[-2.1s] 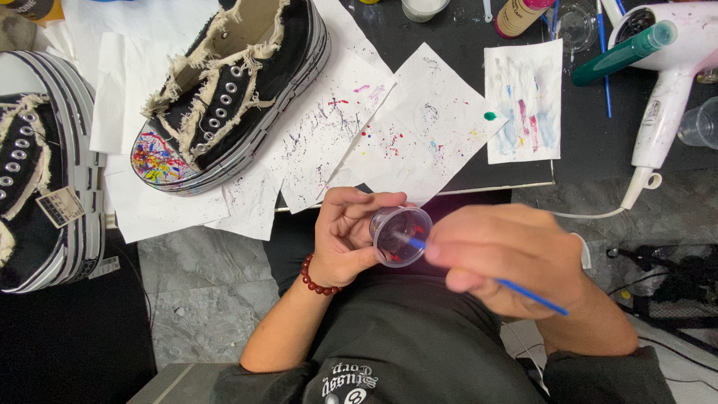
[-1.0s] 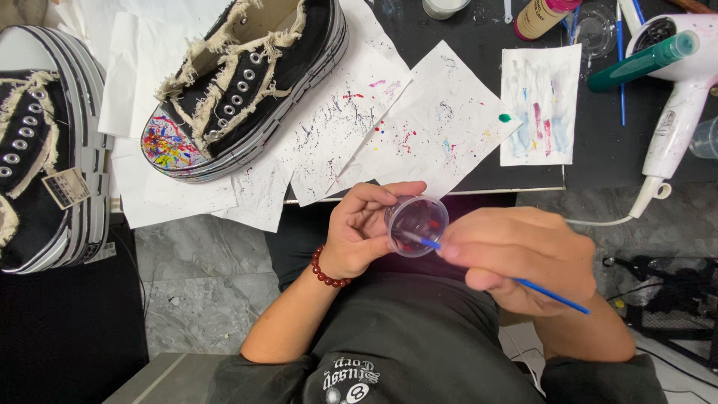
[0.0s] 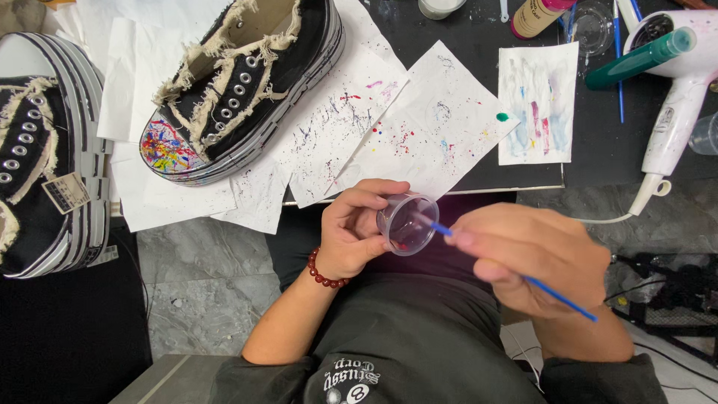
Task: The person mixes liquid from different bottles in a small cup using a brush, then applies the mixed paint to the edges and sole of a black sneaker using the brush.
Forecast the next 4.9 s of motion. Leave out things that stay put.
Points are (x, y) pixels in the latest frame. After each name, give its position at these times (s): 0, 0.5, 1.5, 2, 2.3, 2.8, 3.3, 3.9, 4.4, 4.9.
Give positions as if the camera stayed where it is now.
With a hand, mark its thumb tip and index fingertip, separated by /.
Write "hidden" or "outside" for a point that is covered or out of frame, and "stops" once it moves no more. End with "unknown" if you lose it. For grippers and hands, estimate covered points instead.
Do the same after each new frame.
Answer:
blue-handled flat paintbrush: (505, 267) (488, 246) (494, 257) (484, 276) (501, 261) (510, 253) (495, 245) (497, 256) (496, 277) (510, 270)
left hand: (387, 245)/(385, 206) (391, 238)/(387, 201) (386, 242)/(386, 201) (388, 238)/(392, 191) (385, 240)/(392, 194) (393, 240)/(393, 196) (400, 236)/(389, 206) (391, 237)/(389, 198) (392, 240)/(393, 193) (391, 242)/(396, 195)
right hand: (470, 269)/(464, 236) (457, 237)/(457, 220) (457, 251)/(460, 227) (439, 283)/(444, 252) (452, 261)/(455, 233) (467, 243)/(477, 224) (471, 230)/(473, 219) (471, 258)/(467, 232) (466, 282)/(467, 251) (472, 273)/(466, 243)

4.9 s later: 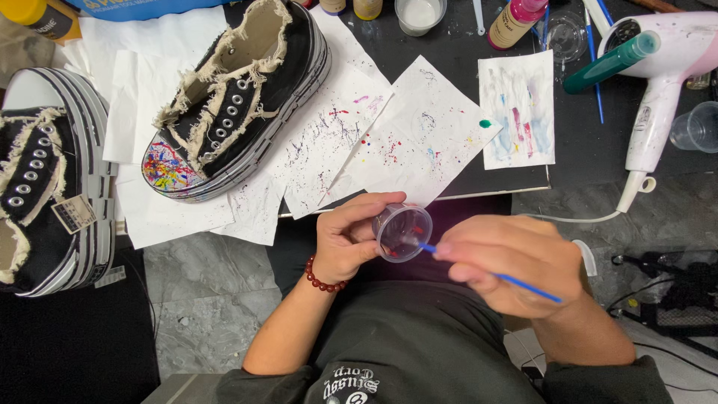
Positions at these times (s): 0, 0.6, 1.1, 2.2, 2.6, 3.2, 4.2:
blue-handled flat paintbrush: (482, 269) (481, 258) (482, 263) (463, 273) (470, 263) (496, 245) (507, 249)
right hand: (446, 273)/(442, 246) (445, 260)/(448, 232) (441, 262)/(452, 234) (425, 280)/(435, 256) (440, 275)/(441, 242) (495, 251)/(476, 215) (540, 267)/(515, 232)

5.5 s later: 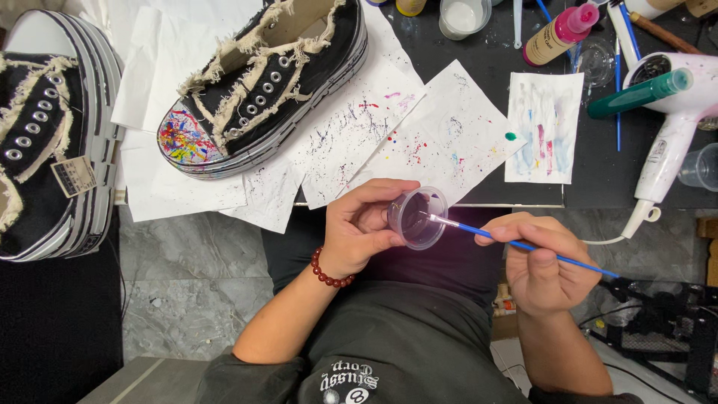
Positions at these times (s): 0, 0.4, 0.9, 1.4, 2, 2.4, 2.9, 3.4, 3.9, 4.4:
small clear plastic mixing cup: (417, 217) (414, 214) (417, 218) (421, 225) (425, 227) (431, 214) (509, 137) (516, 131) (504, 129) (504, 129)
blue-handled flat paintbrush: (516, 244) (549, 249) (562, 231) (525, 281) (553, 267) (577, 196) (675, 187) (600, 192) (389, 230) (370, 221)
left hand: (400, 240)/(400, 191) (396, 237)/(396, 187) (395, 241)/(397, 192) (403, 246)/(404, 200) (405, 250)/(408, 203) (419, 243)/(403, 197) (518, 164)/(516, 101) (519, 164)/(525, 83) (370, 222)/(368, 197) (353, 220)/(350, 215)
right hand: (550, 260)/(528, 228) (586, 261)/(560, 230) (594, 229)/(562, 215) (514, 273)/(507, 244) (554, 259)/(533, 228) (623, 186)/(582, 186) outside/(691, 205) (640, 230)/(622, 218) (409, 249)/(409, 237) (383, 233)/(373, 214)

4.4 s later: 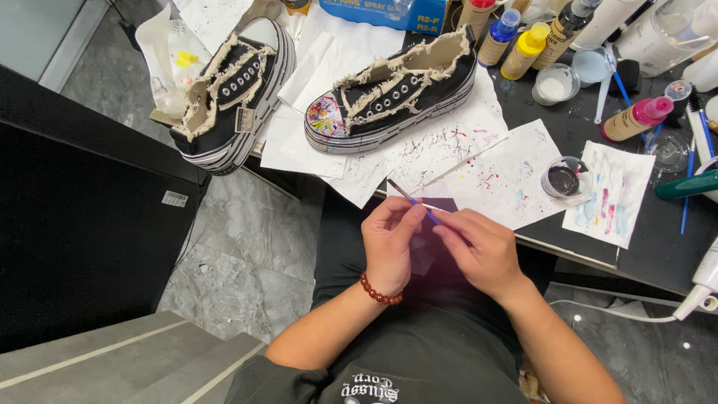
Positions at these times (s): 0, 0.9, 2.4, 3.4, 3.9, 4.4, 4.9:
blue-handled flat paintbrush: (433, 218) (433, 175) (488, 167) (488, 158) (477, 148) (494, 150) (515, 164)
black sneaker with paint-splattered toe: (393, 93) (393, 93) (393, 93) (393, 93) (393, 93) (393, 93) (416, 94)
left hand: (420, 212)/(419, 208) (424, 220)/(419, 199) (475, 204)/(462, 160) (495, 171)/(479, 132) (507, 166)/(498, 131) (507, 190)/(501, 159) (457, 75)/(445, 73)
right hand: (440, 232)/(438, 212) (439, 180)/(440, 176) (489, 172)/(497, 172) (490, 163)/(496, 167) (472, 160)/(478, 170) (492, 157)/(489, 171) (511, 178)/(509, 188)

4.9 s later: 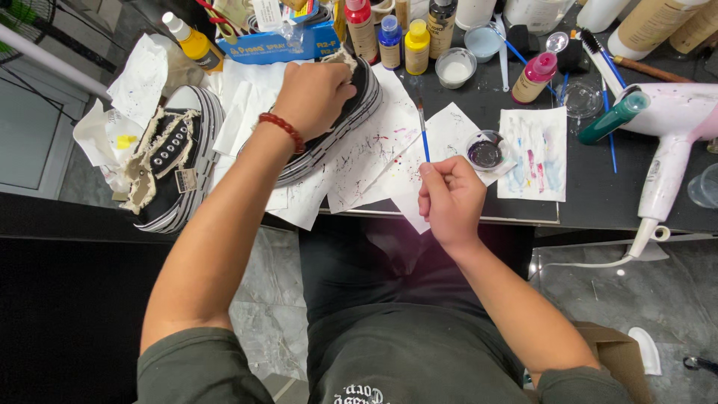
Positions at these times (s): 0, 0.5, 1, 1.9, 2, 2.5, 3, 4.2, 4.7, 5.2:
blue-handled flat paintbrush: (426, 154) (431, 161) (338, 199) (442, 160) (430, 185) (372, 227) (360, 213) (363, 238) (370, 244) (371, 235)
black sneaker with paint-splattered toe: (329, 114) (293, 90) (283, 93) (293, 123) (296, 134) (293, 140) stops
paint-splattered white paper sheet: (368, 146) (368, 146) (303, 187) (379, 159) stops
left hand: (354, 89)/(344, 90) (271, 79)/(255, 70) (261, 79)/(253, 73) (274, 143)/(278, 135) (293, 157)/(296, 151) (357, 221)/(347, 199) (405, 234)/(396, 221) (386, 263)/(375, 255) (375, 246)/(359, 222) (373, 257)/(364, 247)
right hand: (426, 167)/(429, 177) (424, 177)/(418, 167) (334, 204)/(338, 199) (435, 170)/(439, 175) (427, 194)/(428, 201) (372, 234)/(376, 239) (349, 237)/(361, 230) (360, 246)/(370, 250) (369, 250)/(375, 252) (368, 240)/(376, 241)

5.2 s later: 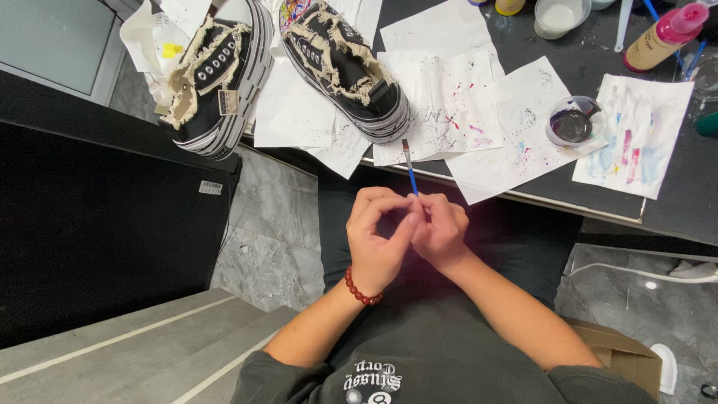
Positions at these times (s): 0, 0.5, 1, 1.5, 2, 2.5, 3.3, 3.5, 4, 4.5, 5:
blue-handled flat paintbrush: (415, 191) (447, 206) (444, 207) (481, 173) (496, 136) (471, 132) (472, 138) (470, 137) (474, 132) stops
black sneaker with paint-splattered toe: (342, 67) (342, 67) (342, 67) (342, 67) (333, 59) (318, 64) (317, 88) (318, 90) (309, 89) (287, 75) (303, 79)
left hand: (415, 215)/(407, 202) (376, 194)/(387, 183) (403, 208)/(403, 190) (424, 202)/(420, 186) (381, 93)/(362, 79) (304, 59)/(297, 72) (309, 100)/(296, 106) (325, 105)/(307, 110) (318, 60)/(297, 67) (248, 33)/(240, 50) (242, 14)/(238, 42)
right hand: (411, 196)/(419, 199) (442, 213)/(448, 218) (441, 211)/(448, 212) (472, 181)/(481, 183) (489, 146)/(498, 154) (470, 138)/(476, 138) (468, 140)/(471, 141) (468, 139)/(469, 140) (471, 135)/(474, 137) stops

